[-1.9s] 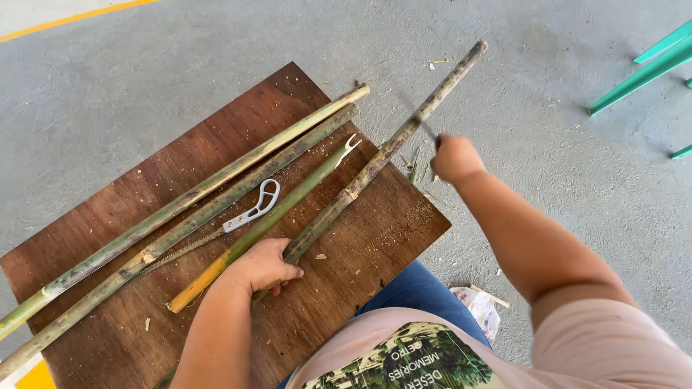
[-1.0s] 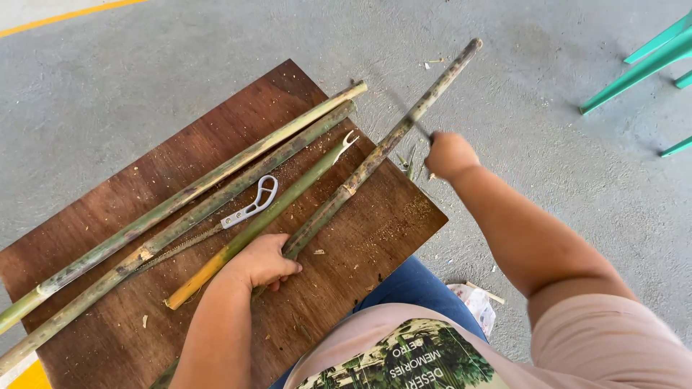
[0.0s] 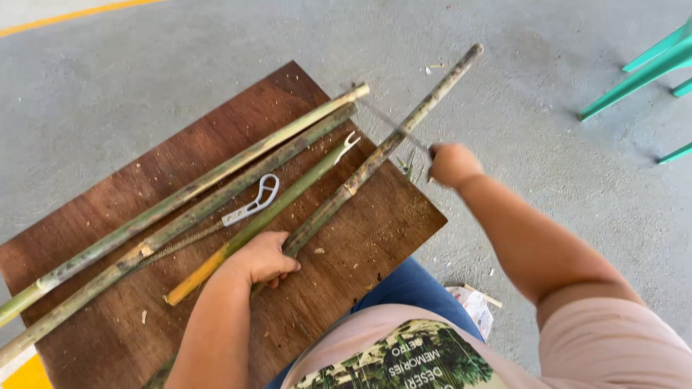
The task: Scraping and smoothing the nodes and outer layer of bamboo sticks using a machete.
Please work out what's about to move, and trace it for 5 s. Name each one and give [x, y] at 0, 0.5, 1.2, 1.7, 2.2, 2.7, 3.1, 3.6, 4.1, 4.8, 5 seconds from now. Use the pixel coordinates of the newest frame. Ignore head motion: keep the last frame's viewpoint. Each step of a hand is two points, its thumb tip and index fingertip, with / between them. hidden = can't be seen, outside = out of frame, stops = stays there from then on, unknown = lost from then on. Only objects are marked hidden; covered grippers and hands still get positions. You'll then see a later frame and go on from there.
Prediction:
long mottled green bamboo stick: [323, 215] [323, 216] [323, 219] [329, 232] [330, 227] stops
machete: [402, 131] [433, 110] [391, 124] [392, 140] [410, 145] [421, 99] [416, 106] [432, 86] [429, 105] [433, 108] [425, 116]
left hand: [297, 267]/[294, 259] [297, 268]/[294, 261] [311, 258]/[293, 247] [321, 267]/[295, 268] [319, 267]/[297, 267] [319, 265]/[297, 265] [317, 264]/[297, 263] stops
right hand: [436, 167]/[436, 162] [446, 149]/[445, 144] [417, 173]/[417, 167] [424, 182]/[428, 175] [437, 177]/[437, 171] [433, 155]/[437, 148] [436, 149]/[437, 144] [445, 141]/[449, 135] [451, 162]/[456, 154] [458, 164]/[462, 155] [450, 161]/[452, 153]

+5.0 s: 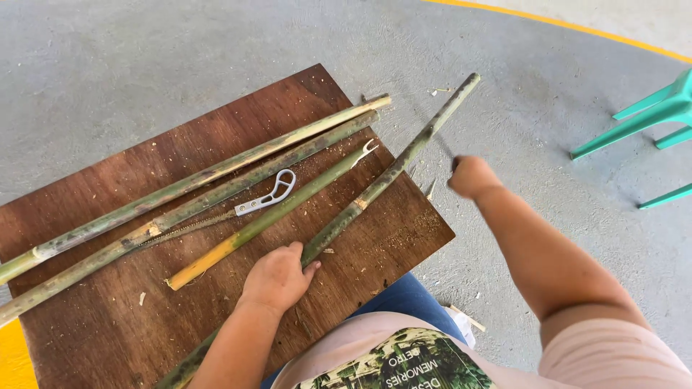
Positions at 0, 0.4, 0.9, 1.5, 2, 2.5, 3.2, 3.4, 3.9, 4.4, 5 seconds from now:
long mottled green bamboo stick: [335, 227] [336, 226] [337, 225] [338, 224] [337, 223] [338, 223] [330, 251] [322, 250] [324, 248] stops
machete: [436, 135] [429, 108] [421, 130] [429, 133] [434, 122] [450, 102] [427, 166] [445, 149] [461, 124] [458, 115] [408, 171]
left hand: [317, 263]/[298, 260] [317, 264]/[300, 261] [317, 261]/[300, 258] [319, 262]/[300, 258] [319, 261]/[300, 258] [318, 261]/[300, 258] [309, 287]/[288, 283] [304, 285]/[280, 278] stops
right hand: [455, 181]/[458, 173] [448, 163]/[451, 158] [439, 171]/[443, 167] [450, 172]/[451, 168] [452, 174]/[455, 168] [465, 160]/[466, 156] [458, 206]/[460, 200] [460, 200]/[464, 195] [460, 183]/[466, 177] [457, 176]/[460, 171] [438, 199]/[437, 197]

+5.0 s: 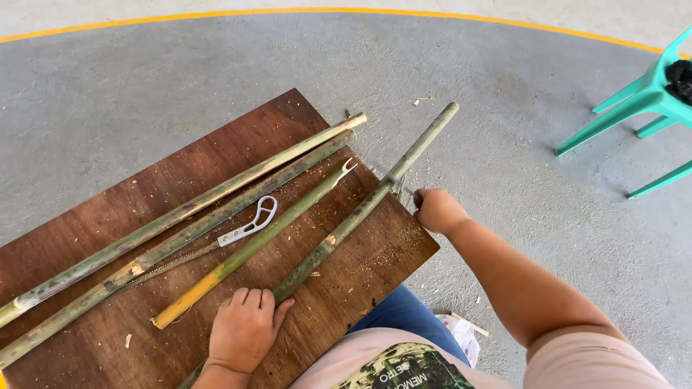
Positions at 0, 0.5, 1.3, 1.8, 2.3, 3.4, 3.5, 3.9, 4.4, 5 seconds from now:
long mottled green bamboo stick: [307, 265] [311, 267] [311, 266] [312, 262] [310, 259] [335, 242] [337, 243] [337, 242] [340, 240] [343, 240]
machete: [390, 180] [388, 180] [403, 170] [396, 169] [386, 180] [422, 195] [428, 199] [403, 228] [423, 191] [444, 174]
left hand: [292, 304]/[268, 304] [294, 304]/[269, 305] [294, 303]/[269, 305] [296, 300]/[272, 302] [294, 295]/[271, 295] [329, 266]/[313, 253] [325, 269]/[315, 249] stops
right hand: [422, 206]/[421, 204] [425, 203]/[426, 197] [425, 199]/[427, 194] [427, 196]/[430, 189] [422, 202]/[424, 197] [450, 255]/[445, 233] [452, 249]/[454, 226] [445, 262]/[449, 253] [456, 232]/[458, 225] [448, 217]/[453, 212]

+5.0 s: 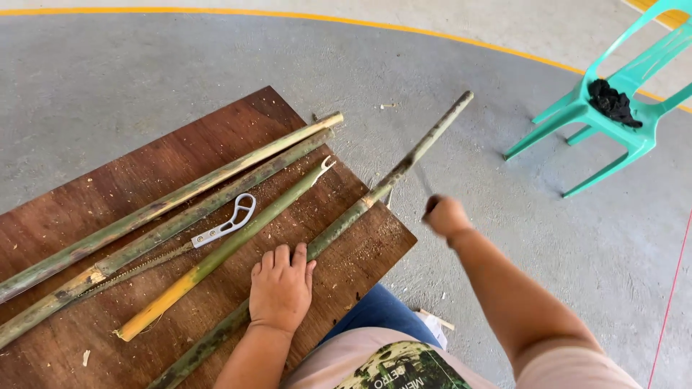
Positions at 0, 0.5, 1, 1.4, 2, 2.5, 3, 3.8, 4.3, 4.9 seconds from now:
machete: [419, 173] [393, 183] [423, 142] [418, 139] [390, 166] [410, 149] [407, 159] [410, 160] [387, 182] [412, 144]
right hand: [425, 215]/[429, 210] [416, 219]/[418, 213] [418, 200]/[422, 195] [412, 198]/[417, 194] [418, 200]/[417, 196] [419, 194]/[420, 190] [422, 198]/[425, 191] [420, 210]/[425, 204] [425, 212]/[427, 210] [424, 196]/[426, 192]

